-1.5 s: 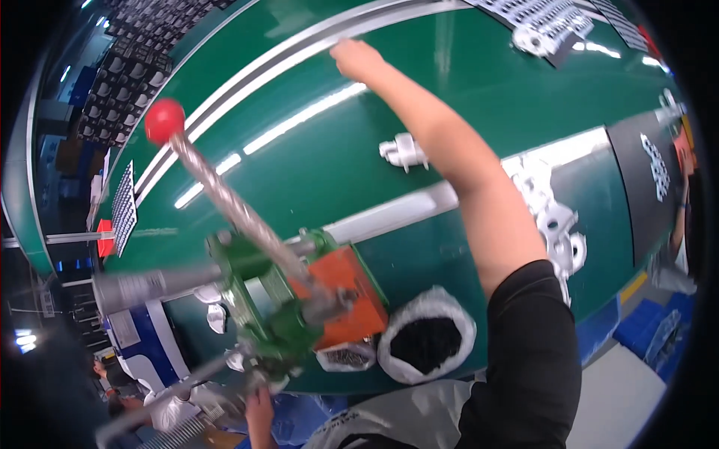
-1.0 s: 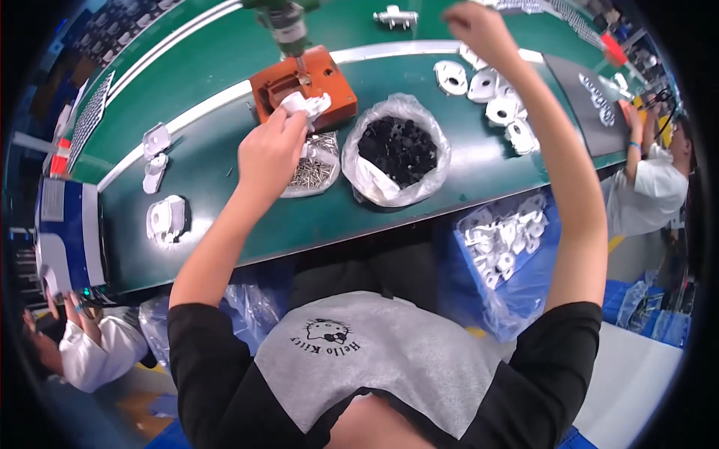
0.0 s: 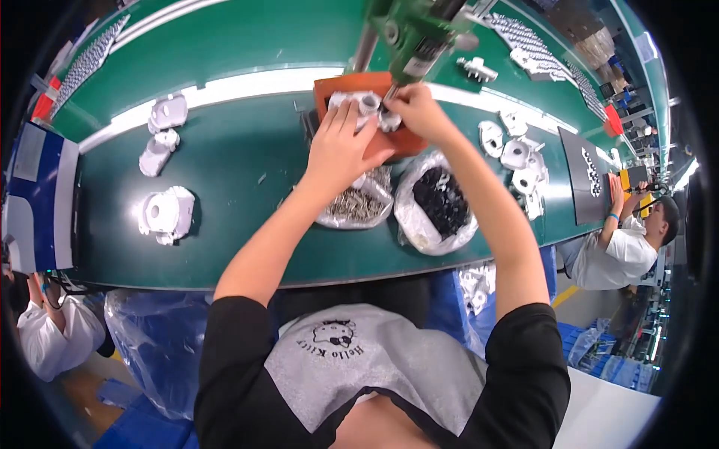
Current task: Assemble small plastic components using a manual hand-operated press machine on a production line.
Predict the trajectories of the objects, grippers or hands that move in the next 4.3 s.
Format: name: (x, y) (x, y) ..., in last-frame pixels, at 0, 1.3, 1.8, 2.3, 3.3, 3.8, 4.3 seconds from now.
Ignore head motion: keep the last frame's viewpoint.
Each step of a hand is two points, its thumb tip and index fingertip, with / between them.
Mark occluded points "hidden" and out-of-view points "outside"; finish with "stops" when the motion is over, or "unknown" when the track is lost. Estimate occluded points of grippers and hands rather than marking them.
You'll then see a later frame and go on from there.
small metal pin: hidden (404, 109) (391, 100) (388, 101) hidden hidden hidden
left hand: (386, 152)/(370, 116) (383, 155)/(369, 119) (382, 155)/(369, 122) (381, 154)/(368, 122) (386, 153)/(373, 107) (386, 150)/(366, 100) (383, 152)/(359, 90)
right hand: (384, 103)/(391, 98) (408, 114)/(406, 110) (393, 100)/(396, 100) (392, 103)/(394, 103) (406, 92)/(400, 85) outside (578, 174)/(569, 192)

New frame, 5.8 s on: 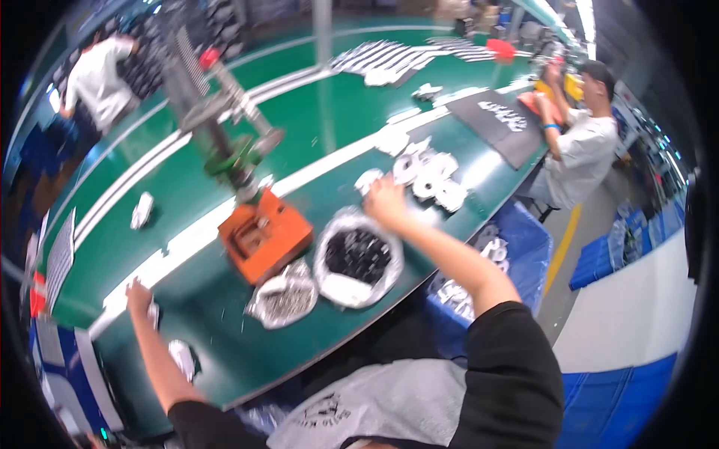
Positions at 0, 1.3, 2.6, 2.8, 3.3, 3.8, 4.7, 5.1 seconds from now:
white plastic housing with tube socket: (135, 292) (290, 295) (284, 233) (293, 222) (273, 224) (276, 219) (261, 230) (250, 234)
white plastic cover with round hole: (368, 182) (308, 306) hidden hidden hidden hidden hidden hidden
small black plastic clip: hidden hidden hidden hidden hidden (347, 235) (283, 208) (278, 212)
left hand: (151, 277)/(146, 268) (272, 288)/(283, 283) (271, 238)/(268, 226) (282, 232)/(280, 220) (273, 244)/(270, 231) (276, 242)/(273, 227) (291, 248)/(273, 234) (278, 241)/(270, 234)
right hand: (378, 202)/(382, 187) (309, 323)/(309, 282) (335, 249)/(334, 242) (336, 247)/(336, 242) (357, 241)/(357, 238) (350, 238)/(351, 234) (290, 209)/(289, 200) (287, 222)/(283, 213)

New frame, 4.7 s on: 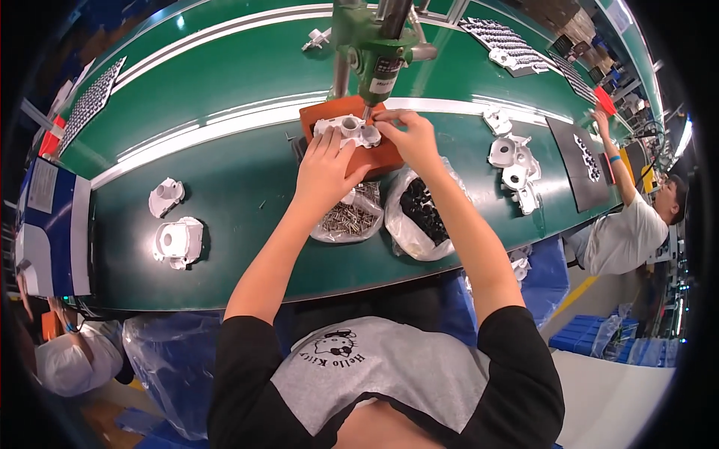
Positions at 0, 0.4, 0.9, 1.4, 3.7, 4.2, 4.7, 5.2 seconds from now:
white plastic housing with tube socket: (347, 131) (340, 128) (342, 133) (341, 133) (343, 127) (351, 128) (256, 96) (326, 79)
small black plastic clip: (372, 119) (364, 121) (360, 125) (360, 125) (360, 125) (354, 125) (269, 101) (267, 93)
left hand: (361, 164)/(348, 142) (353, 151)/(348, 140) (347, 150)/(345, 138) (344, 151)/(343, 141) (331, 156)/(333, 145) (331, 141)/(328, 114) (285, 99)/(269, 88) (180, 228)/(154, 212)
right hand: (380, 124)/(380, 115) (368, 135)/(367, 125) (337, 212)/(337, 206) (340, 206)/(340, 200) unknown

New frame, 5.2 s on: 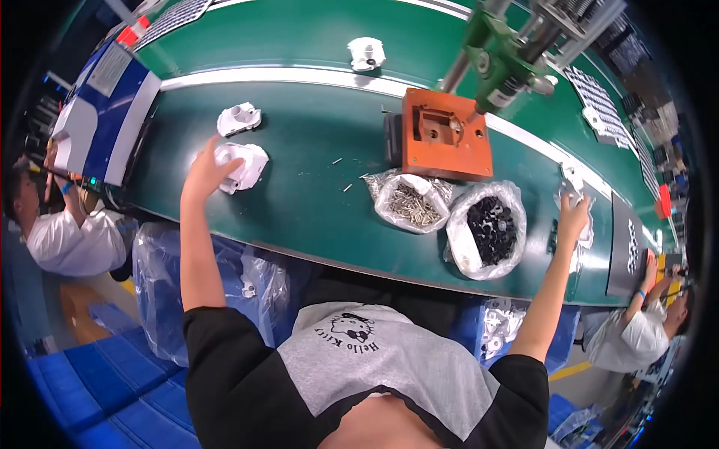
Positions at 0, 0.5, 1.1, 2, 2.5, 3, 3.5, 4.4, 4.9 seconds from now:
white plastic housing with tube socket: (242, 165) (398, 189) (426, 206) (452, 132) (461, 128) (445, 126) (447, 120) (440, 123) (440, 124)
white plastic cover with round hole: (571, 200) (458, 209) (447, 201) hidden hidden hidden hidden hidden hidden
small black plastic clip: hidden hidden hidden hidden hidden (511, 217) (504, 150) (462, 127) (454, 128)
left hand: (239, 157)/(217, 134) (367, 162)/(370, 162) (406, 156)/(415, 181) (435, 143)/(437, 133) (442, 136)/(440, 127) (438, 140)/(450, 130) (455, 139)/(459, 135) (438, 140)/(439, 135) (439, 142)/(439, 135)
right hand: (565, 192)/(579, 193) (449, 217)/(454, 192) (429, 212)/(437, 189) (493, 230)/(499, 221) (492, 225)/(498, 222) (514, 217)/(516, 216) (512, 156)/(512, 143) (466, 125)/(469, 119) (457, 129)/(459, 124)

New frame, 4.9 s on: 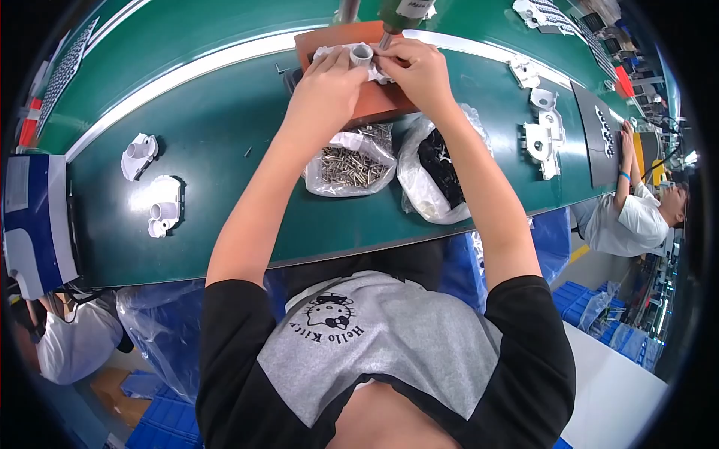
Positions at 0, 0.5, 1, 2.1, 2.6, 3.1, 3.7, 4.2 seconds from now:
white plastic housing with tube socket: (355, 61) (349, 66) (348, 74) (343, 67) (353, 58) (349, 56) (353, 56) (386, 65)
left hand: (362, 81)/(359, 73) (381, 110)/(368, 68) (382, 110)/(364, 70) (381, 111)/(365, 72) (376, 113)/(364, 76) (378, 116)/(365, 78) (371, 116)/(356, 79) (343, 69)/(337, 34)
right hand: (381, 59)/(382, 52) (388, 72)/(386, 59) (340, 169)/(339, 159) (386, 47)/(391, 43) (380, 78)/(380, 57) outside (564, 196)/(553, 178) unknown

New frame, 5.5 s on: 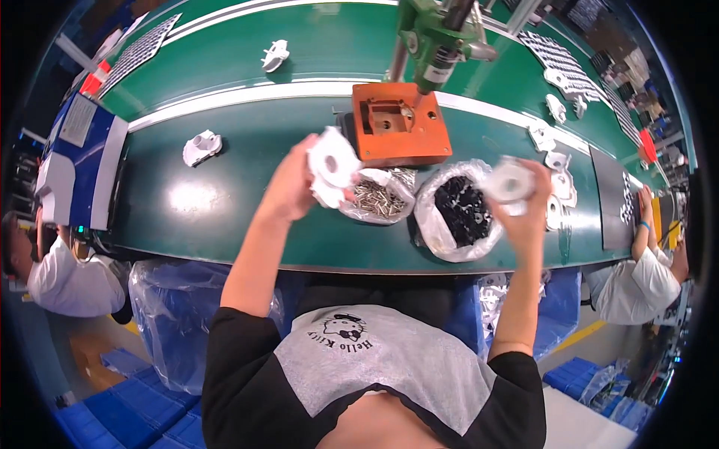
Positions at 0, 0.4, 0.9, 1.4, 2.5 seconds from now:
white plastic housing with tube socket: (333, 167) (384, 207) (379, 218) (410, 189) (406, 114)
white plastic cover with round hole: (510, 184) (403, 208) (391, 217) (418, 191) hidden
left hand: (311, 134)/(343, 145) (391, 164)/(406, 183) (390, 184)/(403, 189) (395, 179)/(398, 173) (393, 131)/(389, 123)
right hand: (492, 199)/(527, 161) (405, 234)/(401, 169) (400, 233)/(394, 179) (402, 214)/(424, 167) (472, 198)/(478, 194)

